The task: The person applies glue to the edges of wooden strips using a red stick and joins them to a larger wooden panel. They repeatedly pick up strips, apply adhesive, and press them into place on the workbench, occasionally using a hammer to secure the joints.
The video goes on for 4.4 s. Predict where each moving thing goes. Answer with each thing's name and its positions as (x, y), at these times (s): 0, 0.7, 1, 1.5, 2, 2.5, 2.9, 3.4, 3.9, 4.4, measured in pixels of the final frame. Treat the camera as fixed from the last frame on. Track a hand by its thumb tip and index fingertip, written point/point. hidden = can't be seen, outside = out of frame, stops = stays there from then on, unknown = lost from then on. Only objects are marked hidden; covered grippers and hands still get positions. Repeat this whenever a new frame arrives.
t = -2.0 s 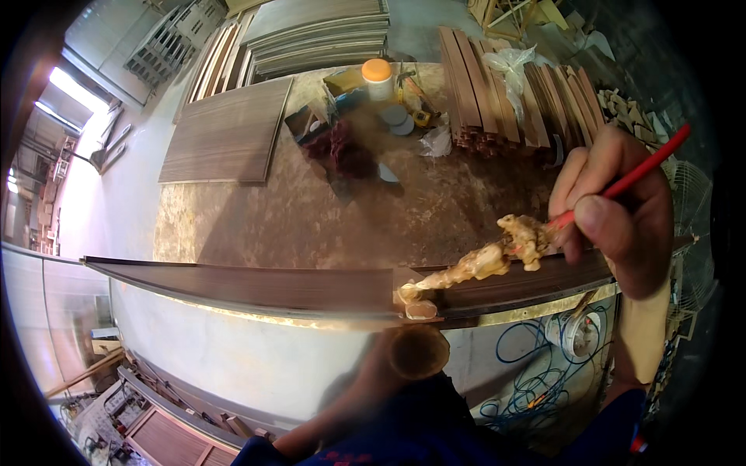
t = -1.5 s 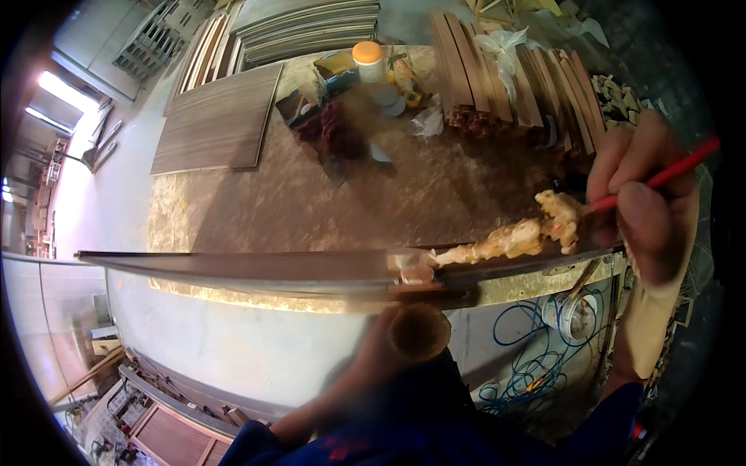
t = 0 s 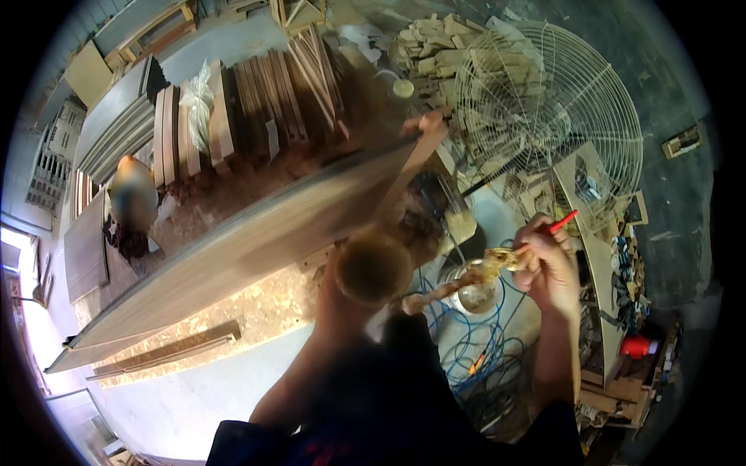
red glue stick: (501, 260) (476, 82) (489, 72) (503, 76) (496, 68) (501, 57) (526, 104) (528, 105) (517, 101) (518, 102)
blue cup of glue: (373, 269) (413, 265) (412, 259) (408, 267) (408, 273) (405, 277) (412, 253) (413, 261) stops
left hand: (390, 288)/(373, 252) (431, 268)/(399, 245) (434, 261)/(402, 239) (429, 273)/(398, 251) (427, 276)/(396, 260) (427, 280)/(389, 263) (422, 255)/(402, 237) (427, 274)/(402, 247) (427, 269)/(406, 243) (412, 262)/(405, 245)
right hand: (543, 232)/(537, 238) (508, 56)/(497, 58) (520, 49)/(509, 52) (528, 48)/(524, 61) (521, 39)/(518, 52) (537, 35)/(528, 43) (566, 101)/(559, 87) (567, 109)/(562, 98) (553, 86)/(543, 88) (552, 89)/(548, 94)

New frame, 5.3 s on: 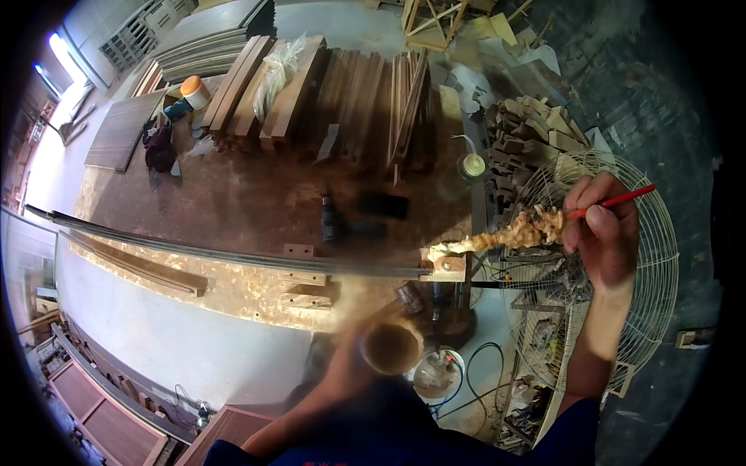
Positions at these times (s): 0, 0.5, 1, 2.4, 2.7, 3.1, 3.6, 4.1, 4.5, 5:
red glue stick: (542, 226) (557, 228) (570, 307) (460, 211) hidden hidden hidden hidden (450, 273) (450, 273)
blue cup of glue: (392, 347) (393, 346) (396, 340) (441, 219) hidden hidden hidden hidden (427, 289) (427, 289)
long grooved wooden strip: (131, 269) (131, 269) (131, 269) (131, 269) (131, 269) (113, 270) (89, 291) (121, 388) (150, 189) (177, 170)
left hand: (394, 362)/(376, 326) (403, 367)/(384, 308) (413, 362)/(395, 313) (356, 369)/(345, 342) (251, 351)/(246, 346) (181, 275)/(185, 283) (188, 337)/(191, 331) (125, 300)/(120, 288) (41, 224)/(40, 211) (52, 187)/(50, 177)
right hand: (599, 212)/(588, 205) (614, 189)/(605, 184) (597, 290)/(600, 283) (431, 233)/(439, 220) (451, 286)/(455, 281) (315, 381)/(315, 377) (239, 339)/(235, 320) (373, 457)/(413, 436) (549, 211)/(522, 182) (512, 199)/(490, 179)

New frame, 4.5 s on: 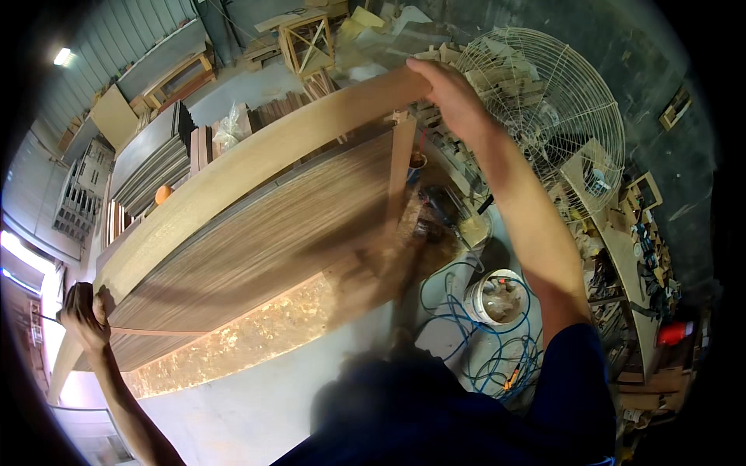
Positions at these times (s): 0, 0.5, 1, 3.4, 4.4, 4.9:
long grooved wooden strip: (210, 189) (219, 184) (206, 212) (121, 288) (130, 275) (81, 305)
wooden-handled hammer: (413, 274) (413, 274) (413, 274) (474, 122) (81, 275) hidden
left hand: (97, 293)/(89, 296) (98, 266)/(90, 271) (118, 274)/(106, 278) (105, 329)/(93, 309) (103, 329)/(89, 307) (58, 372)/(58, 370)
right hand: (416, 58)/(404, 65) (408, 77)/(396, 83) (423, 84)/(403, 90) (493, 159)/(499, 122) (108, 311)/(90, 290) unknown

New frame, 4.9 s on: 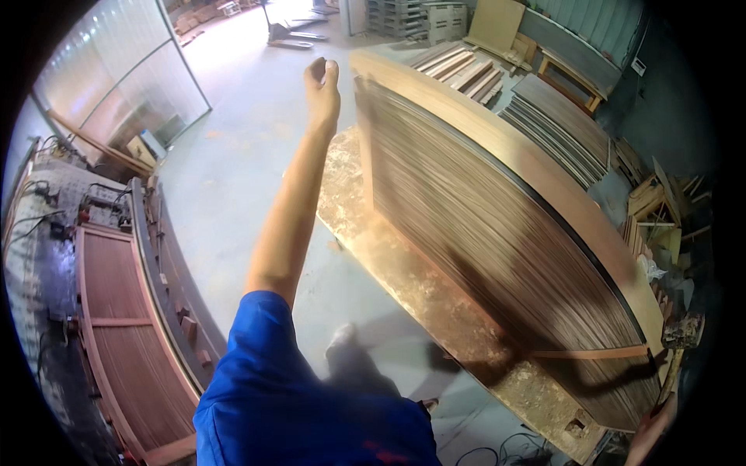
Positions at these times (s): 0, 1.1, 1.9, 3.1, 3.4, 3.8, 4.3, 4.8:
long grooved wooden strip: (530, 157) (530, 157) (530, 157) (624, 287) (618, 289) (623, 283) (611, 255) (654, 321)
wooden-handled hammer: hidden (481, 3) (427, 50) (670, 357) (665, 362) hidden hidden hidden
left hand: (340, 62)/(332, 59) (367, 86)/(399, 93) (377, 89)/(407, 94) (649, 293)/(618, 277) (646, 288)/(615, 272) (646, 286)/(616, 276) (649, 276)/(638, 252) unknown

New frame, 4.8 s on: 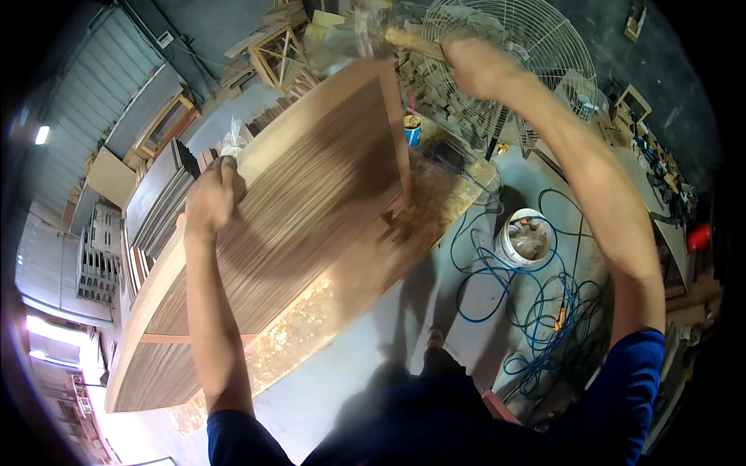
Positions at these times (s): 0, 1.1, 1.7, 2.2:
long grooved wooden strip: (210, 204) (210, 226) stops
wooden-handled hammer: (410, 42) (449, 205) hidden hidden
left hand: (226, 160)/(226, 165) (289, 118)/(264, 119) (332, 366)/(300, 364) (309, 393)/(313, 384)
right hand: (452, 32)/(454, 26) (453, 216)/(454, 212) (436, 180)/(432, 174) (239, 128)/(257, 115)

